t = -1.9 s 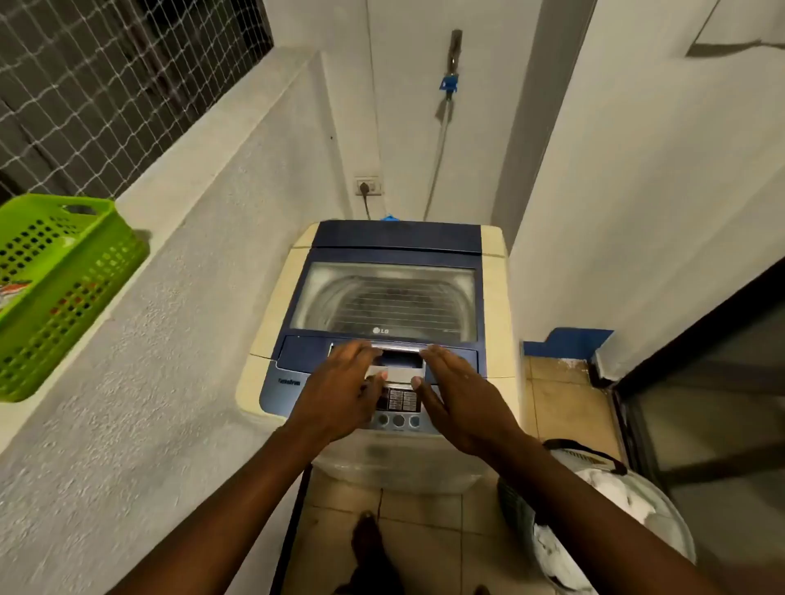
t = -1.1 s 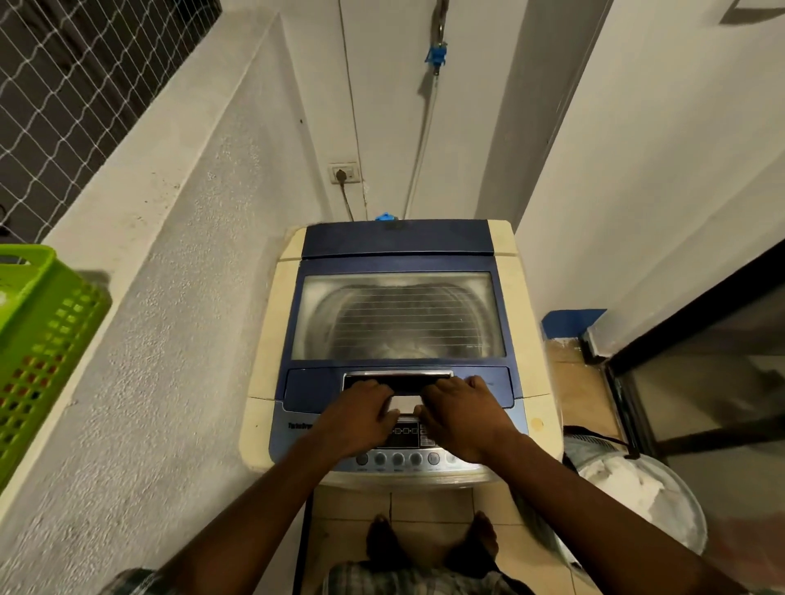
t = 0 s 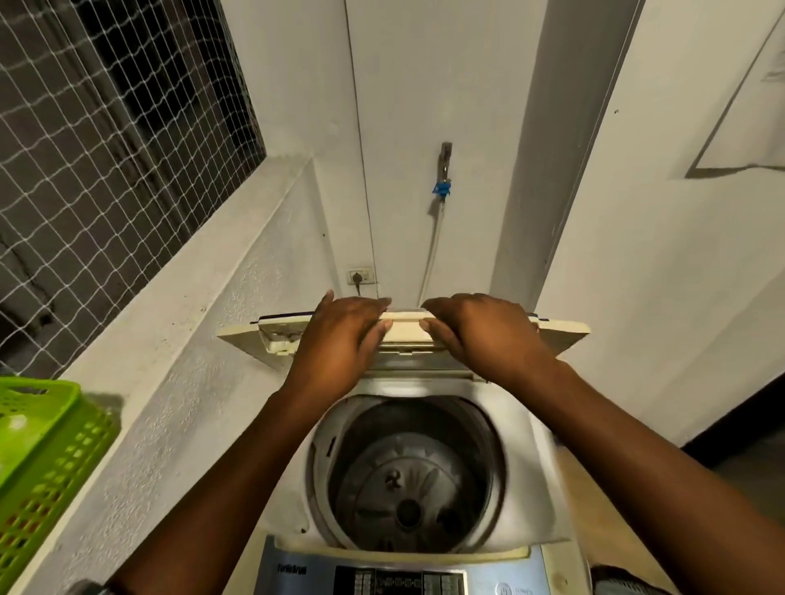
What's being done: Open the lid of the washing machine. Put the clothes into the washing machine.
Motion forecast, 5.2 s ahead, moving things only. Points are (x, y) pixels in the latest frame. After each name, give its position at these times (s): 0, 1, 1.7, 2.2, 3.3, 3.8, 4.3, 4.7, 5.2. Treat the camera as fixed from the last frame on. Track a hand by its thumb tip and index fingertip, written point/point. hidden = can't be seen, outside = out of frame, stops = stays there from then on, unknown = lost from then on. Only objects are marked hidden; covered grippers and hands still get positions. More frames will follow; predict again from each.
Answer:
washing machine lid: (402, 341) (403, 316) (387, 304) stops
left hand: (385, 319)/(387, 301) (393, 264)/(386, 232) (477, 459)/(474, 419) outside outside outside outside outside outside
right hand: (425, 318)/(430, 321) (438, 274)/(440, 244) (512, 468)/(519, 425) outside outside outside outside outside outside

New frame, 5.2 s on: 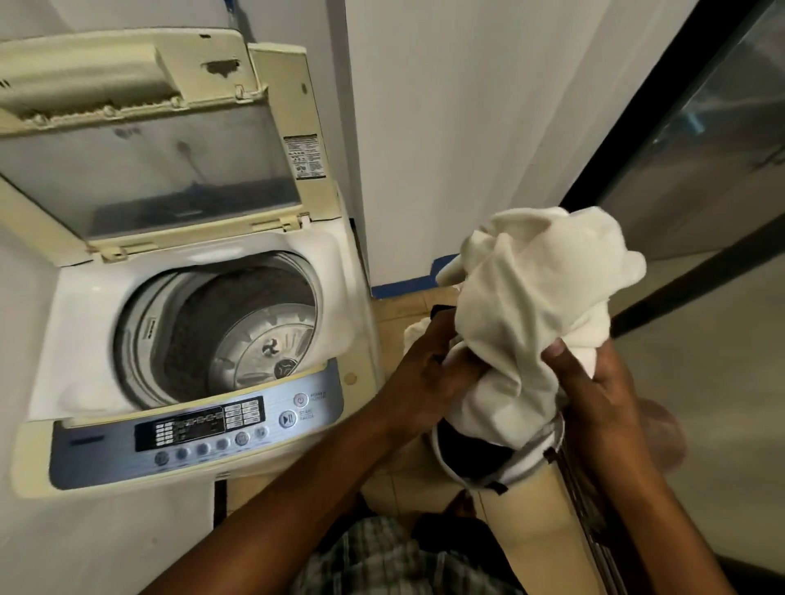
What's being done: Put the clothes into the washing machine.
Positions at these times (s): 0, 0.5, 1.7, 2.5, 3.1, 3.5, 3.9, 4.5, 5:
white garment: (537, 313) (638, 314) (177, 269) (237, 355) stops
black garment: (472, 448) (499, 465) (287, 300) (339, 315) (371, 336) (403, 339) (434, 252) (287, 182) (66, 161)
left hand: (492, 343)/(492, 308) (576, 348)/(583, 304) (117, 292)/(109, 268) (254, 337)/(241, 302) (376, 353)/(346, 289) (398, 288)/(402, 267) (421, 166)/(407, 147) (151, 180)/(141, 156) (56, 205)/(21, 164)
right hand: (551, 337)/(556, 286) (681, 354)/(665, 291) (127, 269)/(170, 234) (365, 327)/(364, 289) (389, 317)/(372, 316) (456, 311)/(449, 263) (437, 387)/(441, 371) (389, 169)/(373, 151) (99, 116)/(68, 111)

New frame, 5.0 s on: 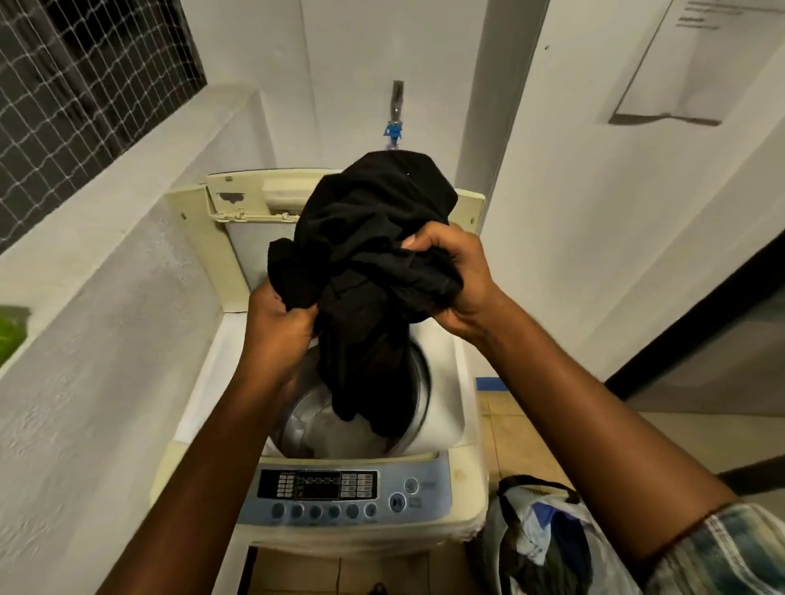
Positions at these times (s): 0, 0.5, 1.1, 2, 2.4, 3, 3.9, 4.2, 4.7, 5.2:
black garment: (368, 270) (346, 356) (377, 427) stops
bundle of blue, olive and white clothes: (546, 542) (546, 542) (546, 542) (546, 542) (546, 542) (541, 541) (603, 550) (646, 550) outside outside
left hand: (327, 290)/(322, 262) (324, 350)/(315, 324) (403, 383)/(404, 361) (584, 574)/(569, 540) (545, 559)/(530, 528) (538, 532)/(523, 513) (601, 550)/(583, 527) (632, 548)/(628, 515) (766, 512)/(741, 455) outside
right hand: (407, 249)/(403, 248) (345, 334)/(353, 326) (460, 379)/(457, 368) (613, 590)/(619, 543) (563, 589)/(569, 531) (546, 542)/(552, 535) (612, 566)/(618, 553) (653, 575)/(665, 554) outside outside

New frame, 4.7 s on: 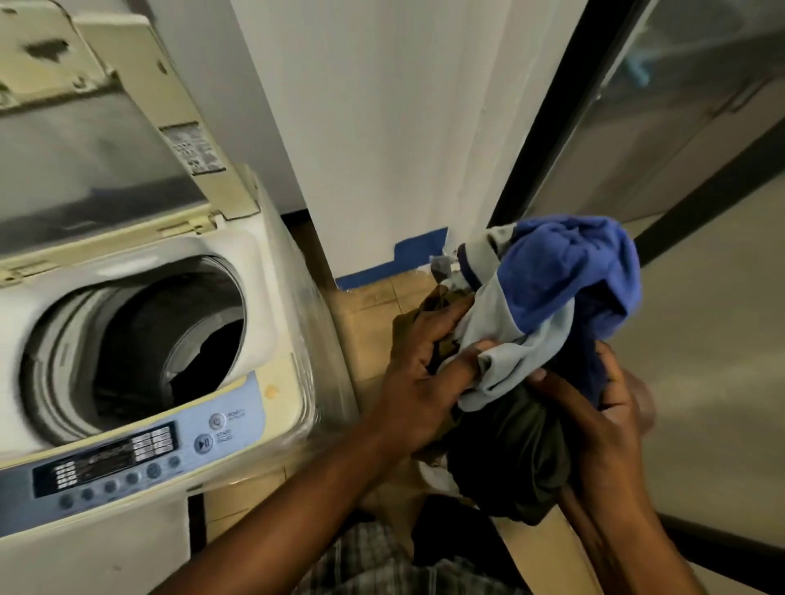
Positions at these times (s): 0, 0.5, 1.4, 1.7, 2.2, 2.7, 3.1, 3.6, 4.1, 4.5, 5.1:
bundle of blue, olive and white clothes: (527, 350) (397, 209) hidden hidden hidden hidden outside outside outside outside outside
black trousers: hidden hidden hidden hidden hidden outside outside (88, 326) (171, 281) (182, 303) (167, 291)
left hand: (487, 344)/(477, 288) (314, 213)/(328, 85) unknown
right hand: (535, 379)/(557, 320) (438, 256)/(520, 132) unknown

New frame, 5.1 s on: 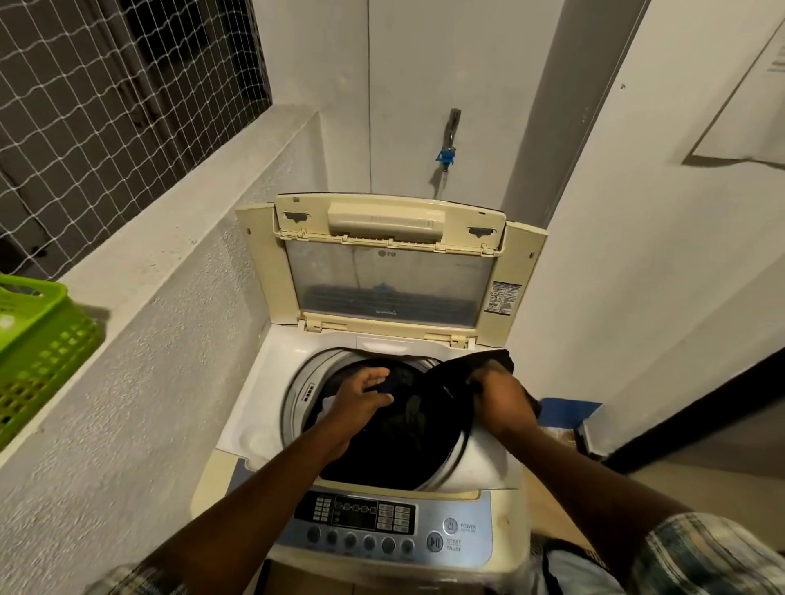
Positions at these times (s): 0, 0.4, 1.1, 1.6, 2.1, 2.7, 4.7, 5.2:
black trousers: (448, 393) (436, 381) (454, 385) (433, 399) (378, 413) (388, 440) stops
left hand: (390, 398)/(387, 373) (377, 395)/(382, 374) (356, 421)/(349, 396) (399, 423)/(384, 377) (357, 398)/(352, 382) (455, 437)/(458, 415) unknown
right hand: (477, 393)/(468, 384) (380, 392)/(362, 380) (503, 392)/(501, 379) (418, 407)/(406, 395) (418, 417)/(403, 401) (492, 453)/(484, 434) unknown

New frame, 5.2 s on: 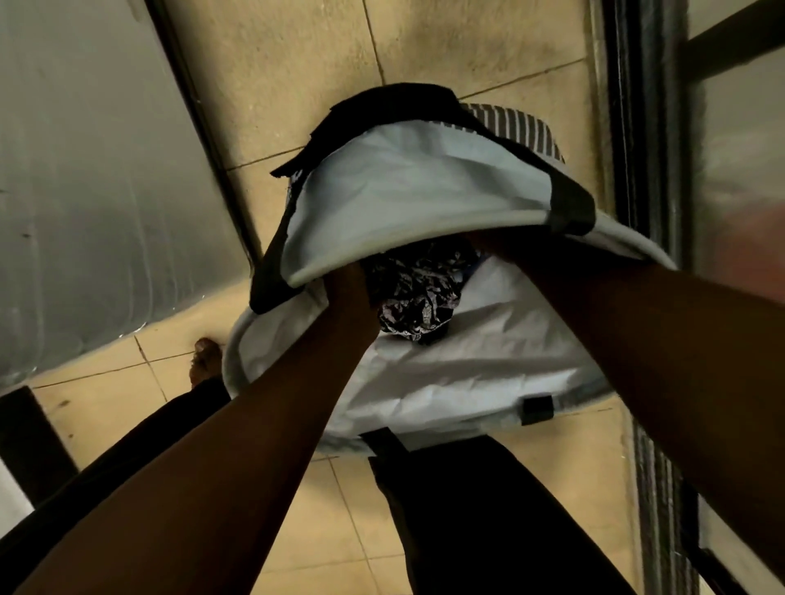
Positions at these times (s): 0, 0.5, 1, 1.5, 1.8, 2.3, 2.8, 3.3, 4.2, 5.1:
bundle of leaf-print and blue plaid clothes: hidden (402, 279) (464, 427) hidden hidden hidden hidden hidden hidden hidden

